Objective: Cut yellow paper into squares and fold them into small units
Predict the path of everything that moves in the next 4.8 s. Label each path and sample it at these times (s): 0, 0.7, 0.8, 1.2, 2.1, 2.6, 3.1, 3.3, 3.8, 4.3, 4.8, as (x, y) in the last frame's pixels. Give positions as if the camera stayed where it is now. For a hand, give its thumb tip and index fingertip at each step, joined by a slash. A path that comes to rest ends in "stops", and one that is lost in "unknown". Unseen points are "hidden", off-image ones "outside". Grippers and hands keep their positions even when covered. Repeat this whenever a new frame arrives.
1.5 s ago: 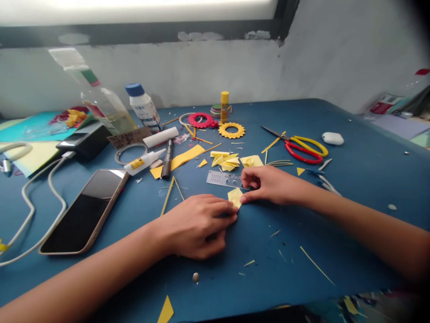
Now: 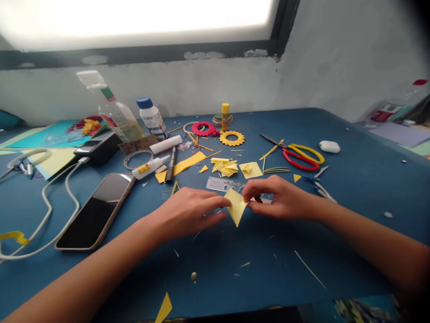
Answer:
small folded yellow paper square: (236, 205) (232, 197) (232, 197) (231, 196) (228, 210) (229, 206) (230, 198) (231, 202) (231, 199) (228, 210) (227, 204)
left hand: (223, 216)/(227, 209) (222, 204)/(228, 205) (223, 204)/(228, 205) (223, 201)/(222, 193) (224, 207)/(230, 198) (227, 202)/(229, 196) (230, 201)/(228, 197) (234, 202)/(229, 194) (234, 199)/(228, 192) (235, 201)/(230, 194) (232, 197)/(226, 188)
right hand: (250, 205)/(247, 206) (246, 201)/(242, 202) (247, 200)/(242, 202) (243, 199)/(233, 191) (236, 206)/(224, 190) (233, 202)/(228, 183) (234, 200)/(234, 184) (232, 201)/(233, 181) (229, 208)/(227, 187) (228, 211)/(224, 192) (227, 211)/(229, 194)

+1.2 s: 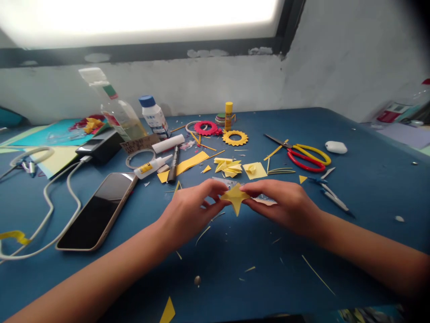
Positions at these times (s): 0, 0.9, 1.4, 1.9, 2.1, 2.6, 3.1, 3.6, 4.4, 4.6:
small folded yellow paper square: (236, 197) (233, 211) (234, 208) (235, 200) (236, 204) (236, 200) (233, 212) (232, 206) (234, 199) (234, 199)
left hand: (228, 203)/(227, 194) (228, 209)/(235, 199) (232, 203)/(234, 197) (235, 203)/(234, 198) (239, 204)/(234, 196) (239, 201)/(233, 193) (240, 203)/(235, 195) (237, 199)/(231, 189) (232, 193)/(224, 191) (232, 194)/(225, 193)
right hand: (248, 201)/(239, 192) (240, 207)/(228, 190) (238, 204)/(233, 184) (239, 201)/(240, 184) (238, 202)/(239, 182) (234, 209)/(231, 188) (233, 213)/(228, 193) (232, 213)/(234, 195) (246, 207)/(245, 204) (247, 207)/(246, 206)

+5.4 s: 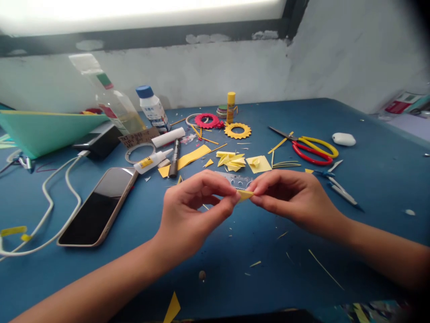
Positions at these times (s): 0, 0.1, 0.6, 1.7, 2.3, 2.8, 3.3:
left hand: (236, 197)/(236, 199) (236, 198)/(236, 199) (238, 198)/(236, 197) (249, 201)/(247, 195) (246, 201)/(246, 197) (248, 201)/(240, 175) (219, 194)/(214, 172)
right hand: (253, 200)/(256, 197) (252, 199)/(255, 196) (254, 200)/(282, 196) (242, 206)/(245, 218) (244, 208)/(243, 214) (244, 198)/(247, 209) (245, 198)/(247, 209)

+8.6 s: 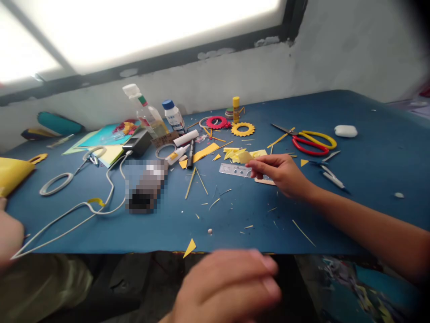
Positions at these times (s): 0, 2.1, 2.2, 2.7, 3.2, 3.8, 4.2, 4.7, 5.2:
small folded yellow paper square: (245, 158) (292, 143) (282, 151) (237, 164) (236, 169) (238, 179) (237, 177) stops
left hand: (211, 317)/(212, 248) outside (372, 284)/(308, 288) (237, 160)/(236, 166) (237, 173)/(238, 176) (239, 178)/(239, 176) (238, 178)/(237, 178) (240, 180)/(238, 176) (239, 181)/(240, 168)
right hand: (250, 165)/(247, 169) (299, 153)/(290, 159) (288, 160)/(279, 166) (237, 176)/(238, 178) (237, 175)/(239, 180) (239, 179)/(242, 188) (239, 180)/(240, 184) (245, 180)/(241, 179) (243, 178)/(241, 178)

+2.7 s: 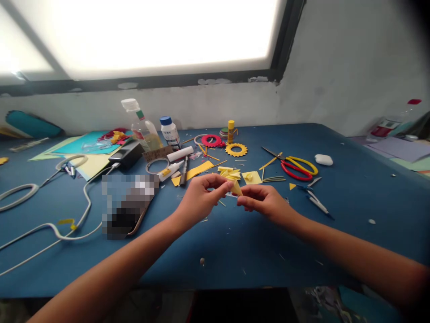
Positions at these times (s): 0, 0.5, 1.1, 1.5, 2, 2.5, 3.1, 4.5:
small folded yellow paper square: (236, 188) (234, 192) (236, 203) (235, 201) (234, 199) (233, 199) (231, 202) (239, 207)
left hand: (236, 184)/(234, 190) (235, 196)/(235, 199) (236, 202)/(237, 200) (235, 202)/(234, 201) (238, 204)/(235, 199) (237, 205)/(238, 191) (234, 199)/(236, 198) (236, 212)/(240, 204)
right hand: (236, 200)/(235, 201) (235, 198)/(235, 203) (237, 203)/(239, 212) (237, 204)/(237, 208) (242, 204)/(238, 203) (241, 202)/(238, 202) (244, 206)/(238, 205) (246, 209)/(243, 207)

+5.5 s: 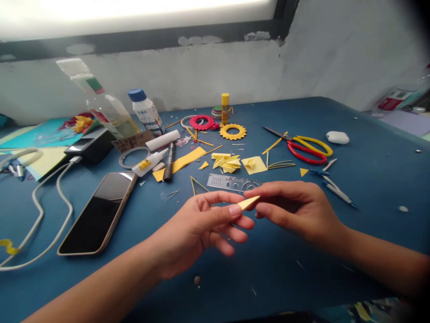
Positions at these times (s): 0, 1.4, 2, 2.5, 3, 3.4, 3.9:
small folded yellow paper square: (247, 204) (239, 209) (232, 203) (236, 205) (235, 204) (222, 189) hidden
left hand: (244, 208)/(247, 203) (236, 212)/(242, 206) (240, 205)/(235, 192) (243, 213)/(239, 197) (237, 204)/(239, 195) (218, 187)/(220, 177) (207, 174)/(211, 166)
right hand: (255, 208)/(243, 200) (244, 209)/(241, 215) (240, 210)/(232, 203) (238, 215)/(233, 216) (240, 210)/(235, 221) (240, 207)/(240, 221) (244, 191)/(240, 194)

